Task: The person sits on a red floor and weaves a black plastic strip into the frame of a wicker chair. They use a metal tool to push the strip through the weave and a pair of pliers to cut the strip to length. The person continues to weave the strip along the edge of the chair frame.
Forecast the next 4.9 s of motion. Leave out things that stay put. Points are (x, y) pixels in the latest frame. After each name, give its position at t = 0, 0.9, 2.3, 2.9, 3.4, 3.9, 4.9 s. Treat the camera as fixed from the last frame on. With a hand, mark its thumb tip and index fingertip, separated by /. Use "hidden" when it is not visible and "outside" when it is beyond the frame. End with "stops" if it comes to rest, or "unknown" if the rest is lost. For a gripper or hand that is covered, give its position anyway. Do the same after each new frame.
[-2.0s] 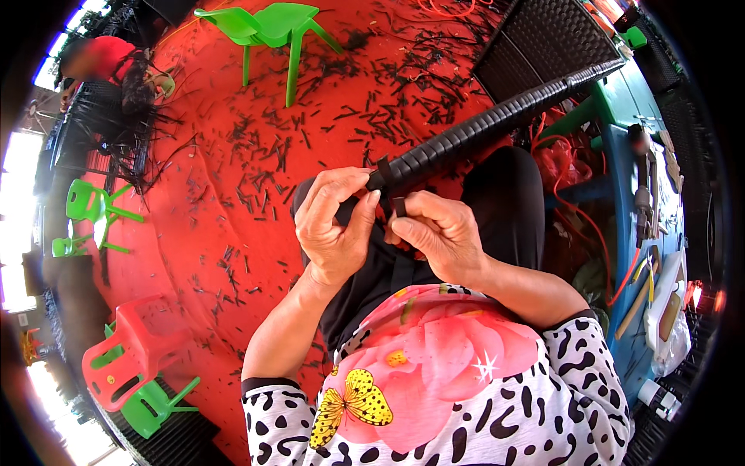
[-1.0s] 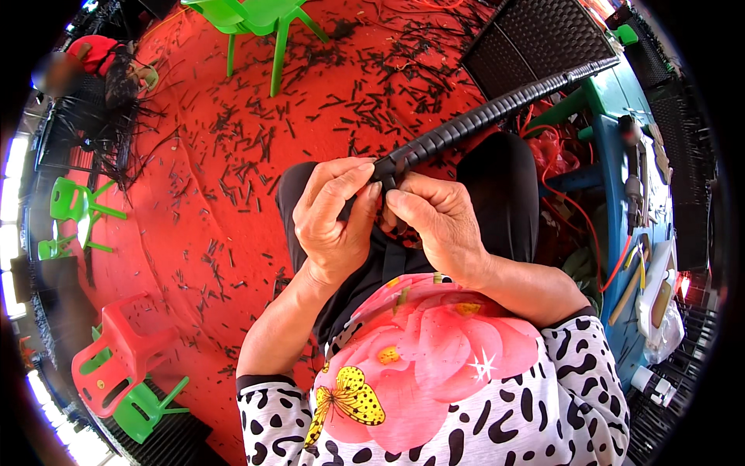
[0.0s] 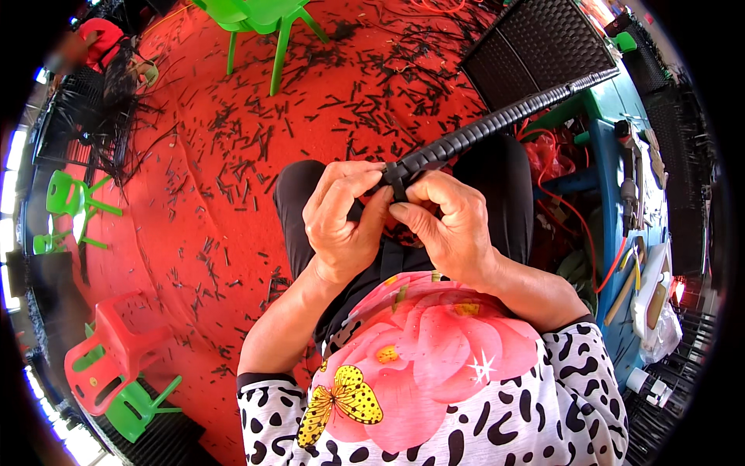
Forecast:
black wicker chair panel: (512, 105) (536, 103) (551, 105) (542, 108) (506, 103) (500, 104) (512, 116)
black plastic strip: (397, 190) (397, 193) (395, 196) (401, 222) (418, 224) (413, 233) (418, 245)
left hand: (383, 185)/(378, 176) (377, 154)/(379, 161) (390, 198)/(387, 199) (396, 225)/(400, 216) (392, 254)/(400, 241) (397, 261)/(399, 248) (394, 224)/(400, 223)
right hand: (395, 210)/(409, 202) (430, 152)/(441, 137) (413, 181)/(431, 149) (411, 215)/(412, 186) (420, 216)/(434, 208) (411, 222)/(410, 215) (436, 230)/(427, 214)

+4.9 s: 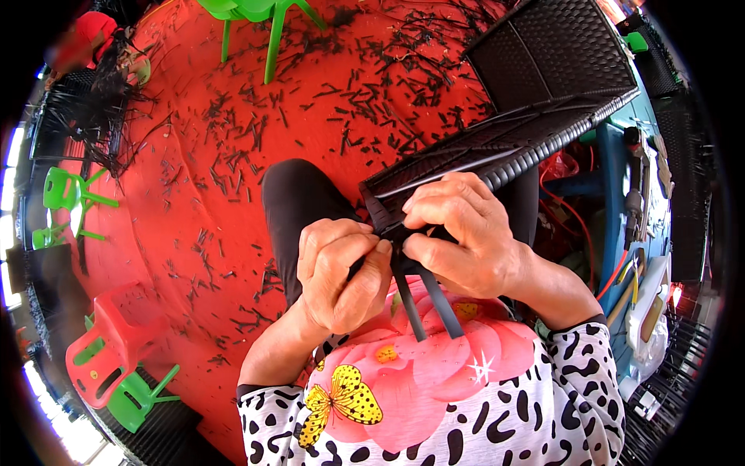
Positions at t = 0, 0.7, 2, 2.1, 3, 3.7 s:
black wicker chair panel: (518, 130) (484, 131) (578, 119) (579, 116) (563, 135) (494, 146)
black plastic strip: (402, 270) (406, 267) hidden hidden (415, 286) (417, 271)
left hand: (379, 244)/(384, 247) (395, 269)/(392, 268) (375, 235)/(366, 235) (378, 237)/(365, 237) (395, 261)/(404, 257) (405, 285)/(414, 272)
right hand: (423, 255)/(412, 240) (422, 263)/(421, 252) (651, 258)/(652, 255) (654, 247)/(656, 239) (661, 250)/(662, 244) (611, 77)/(579, 14)

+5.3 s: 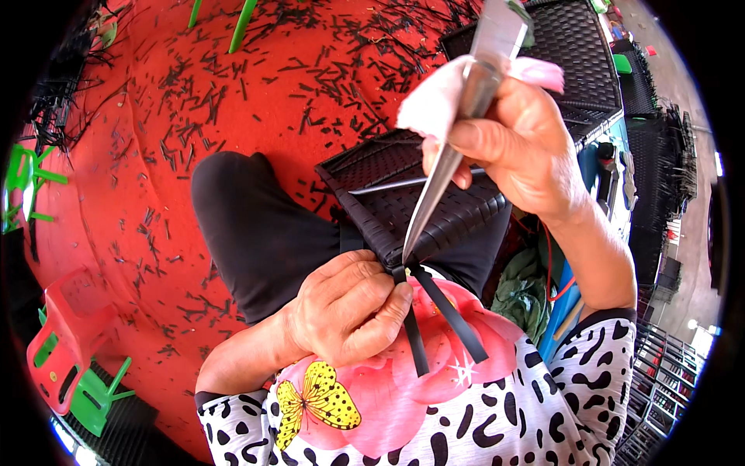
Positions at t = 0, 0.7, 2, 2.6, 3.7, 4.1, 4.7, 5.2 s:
black wicker chair panel: (466, 186) (482, 216) (366, 183) (427, 163) (461, 132) (507, 140) (521, 151) (525, 157)
black plastic strip: (410, 281) (417, 295) (402, 304) (413, 297) (406, 293) (406, 298) (399, 301) (399, 288)
pointed metal weaving tool: (471, 111) (331, 156) (502, 137) (570, 179) (558, 219) (525, 362) (461, 342) (567, 258)
left hand: (398, 308)/(403, 291) (403, 308)/(406, 303) (382, 270)/(398, 270) (392, 288)/(403, 282) (386, 287)/(401, 283) (381, 272)/(402, 282) (384, 276)/(396, 287) (372, 273)/(396, 269)
right hand: (461, 127)/(425, 106) (349, 214)/(350, 193) (440, 280)/(441, 219) (503, 257)/(489, 213) (495, 302)/(489, 255) (505, 367)/(518, 363) (471, 363)/(482, 368) (565, 268)/(573, 242)

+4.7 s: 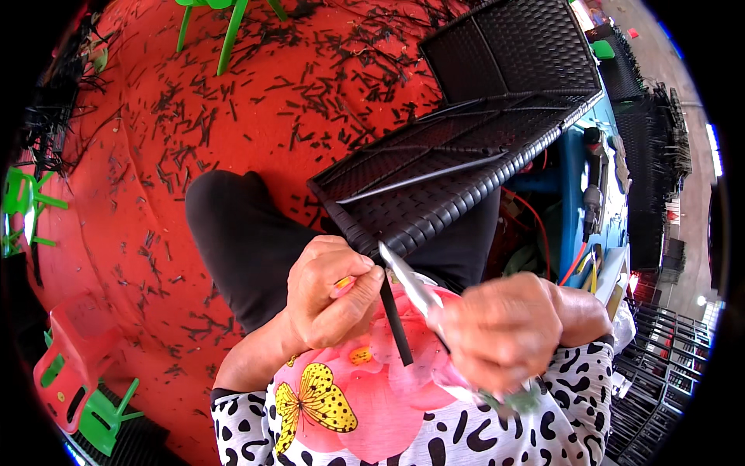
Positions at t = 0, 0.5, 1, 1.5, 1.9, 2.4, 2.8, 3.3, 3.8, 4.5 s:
black wicker chair panel: (489, 137) (495, 143) (518, 147) (516, 152) (512, 154) (512, 157) (470, 187) (467, 180) (528, 117) (530, 112)
black plastic strip: (387, 291) (385, 279) (384, 256) (377, 245) (373, 243) (377, 245) (380, 249) (380, 246) (385, 251) (399, 263)
pointed metal weaving tool: (448, 326) (549, 235) (540, 222) (503, 256) (497, 262) (540, 268) (464, 132) (390, 117) (370, 132) (397, 132)
left hand: (372, 270)/(381, 277) (360, 267)/(378, 259) (376, 252)/(373, 248) (373, 237)/(375, 235) (370, 235)/(371, 230) (371, 240)/(372, 233) (368, 242)/(374, 237) (371, 247)/(377, 241) (378, 254)/(381, 253) (383, 264)/(385, 256)
right hand: (460, 347)/(472, 351) (547, 245)/(553, 219) (575, 238)/(549, 198) (514, 250)/(516, 247) (510, 258)/(510, 259) (530, 281)/(529, 264) (446, 99)/(454, 128) (340, 101)/(370, 125) (351, 193)/(387, 180) (362, 205)/(402, 183)

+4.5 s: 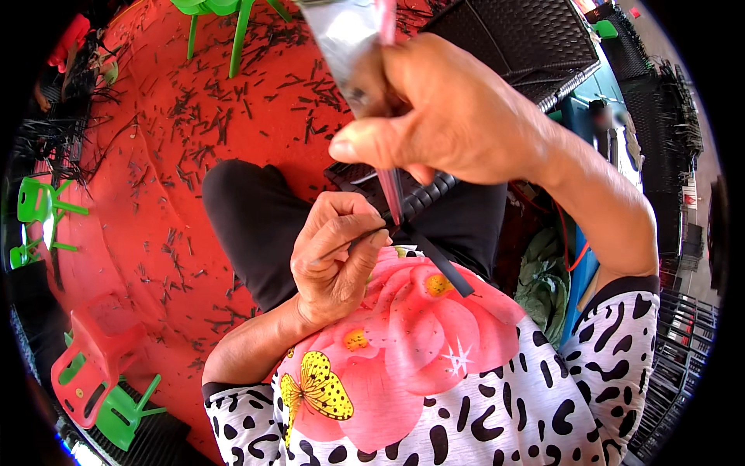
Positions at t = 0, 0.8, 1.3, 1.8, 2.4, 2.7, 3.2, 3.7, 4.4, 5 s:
black wicker chair panel: (518, 70) (403, 148) (423, 171) (418, 162) (508, 91) (511, 100) (483, 120) (471, 103) (462, 118) (481, 102)
black plastic strip: (398, 233) (401, 253) (398, 248) (392, 234) (401, 252) (406, 269) (402, 273) (399, 267) (404, 258) (417, 286)
pointed metal weaving tool: (367, 87) (477, 124) (375, 80) (355, 65) (392, 120) (386, 137) (517, 204) (528, 240) (536, 240) (505, 248)
left hand: (382, 236)/(382, 225) (389, 251)/(388, 245) (383, 241)/(377, 245) (378, 240)/(371, 234) (394, 258)/(388, 248) (384, 260)/(381, 258) (390, 259)/(388, 255) (390, 263)/(384, 260) (391, 264)/(386, 267) (392, 263)/(387, 259)
right hand: (336, 157)/(380, 138) (387, 212)/(436, 195) (325, 115)/(380, 119) (305, 82)/(352, 97) (344, 186)/(374, 175) (347, 208)/(348, 215) (414, 260)/(427, 242) (400, 296)/(409, 256) (428, 296)/(434, 250) (402, 283)/(418, 252)

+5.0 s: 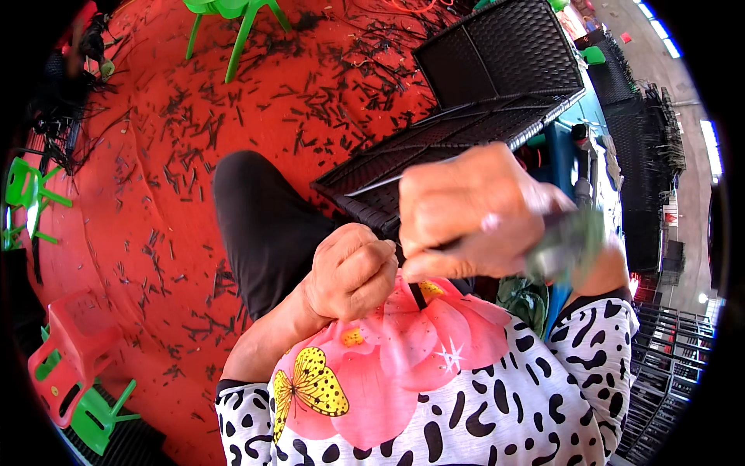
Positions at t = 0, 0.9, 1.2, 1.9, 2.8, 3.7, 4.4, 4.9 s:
black wicker chair panel: (477, 126) (498, 124) (490, 119) (485, 109) (480, 103) (461, 93) (452, 59) (473, 61)
black plastic strip: (414, 289) (389, 247) (387, 232) (372, 231) (360, 220) (382, 188) (335, 165) (309, 174)
pointed metal weaving tool: (501, 247) (430, 314) (423, 306) (422, 277) (438, 244) (446, 200) (408, 164) (403, 197)
left hand: (390, 269)/(388, 263) (363, 221)/(383, 193) (360, 214)/(358, 168) (369, 205)/(348, 154) (368, 195)/(365, 180) (373, 171)/(359, 166) (341, 139)/(328, 140) (344, 150)/(327, 145)
right hand: (412, 279)/(427, 251) (411, 305)/(419, 306) (411, 294)/(418, 292) (400, 262)/(395, 248) (414, 234)/(394, 227) (468, 223)/(421, 189) (414, 174)/(363, 138) (381, 184)/(350, 158)

